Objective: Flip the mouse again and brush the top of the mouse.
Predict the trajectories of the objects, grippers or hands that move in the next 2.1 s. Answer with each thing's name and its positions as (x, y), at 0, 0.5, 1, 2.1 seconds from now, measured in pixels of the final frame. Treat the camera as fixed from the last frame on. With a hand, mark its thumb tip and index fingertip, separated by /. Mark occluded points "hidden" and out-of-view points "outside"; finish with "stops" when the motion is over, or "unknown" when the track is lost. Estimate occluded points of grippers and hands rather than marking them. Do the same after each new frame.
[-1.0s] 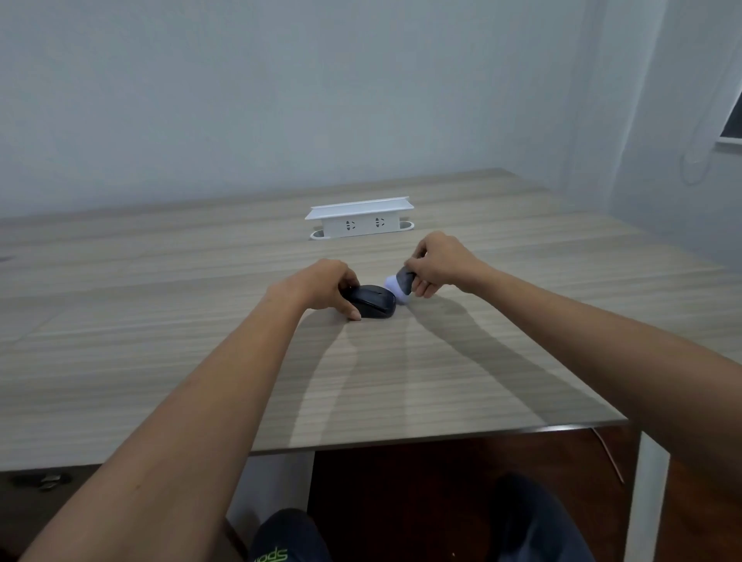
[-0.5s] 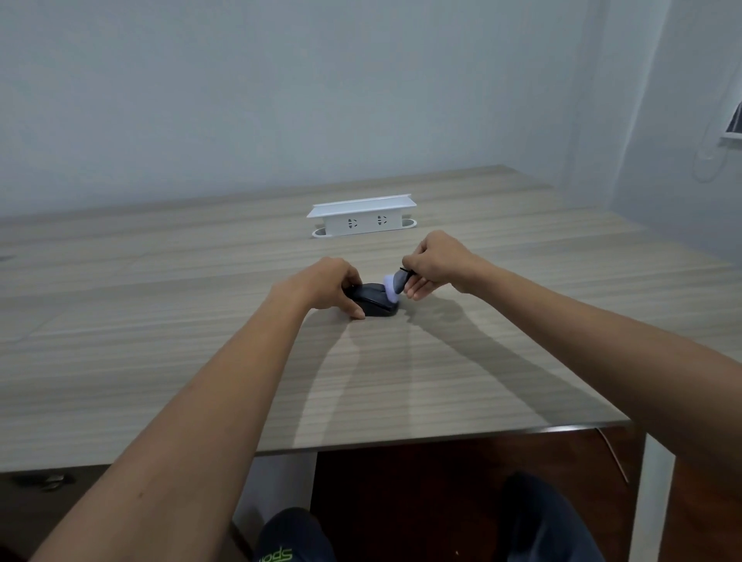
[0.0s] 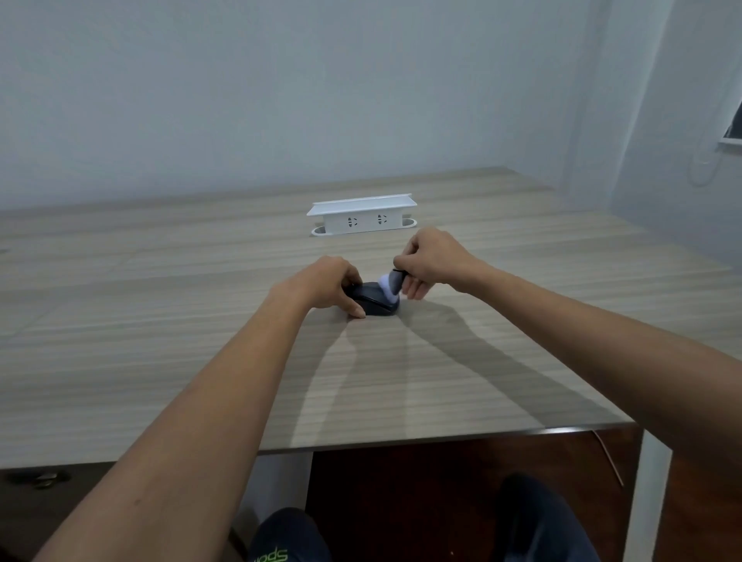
black computer mouse: (372, 299) (372, 302) (371, 301) (360, 285)
black brush with pale purple bristles: (397, 279) (384, 280) (383, 281) (427, 269)
left hand: (363, 315)/(357, 288) (362, 315)/(353, 291) (363, 314)/(352, 294) (367, 294)/(335, 284)
right hand: (410, 268)/(400, 287) (395, 267)/(390, 284) (394, 267)/(390, 285) (434, 270)/(443, 266)

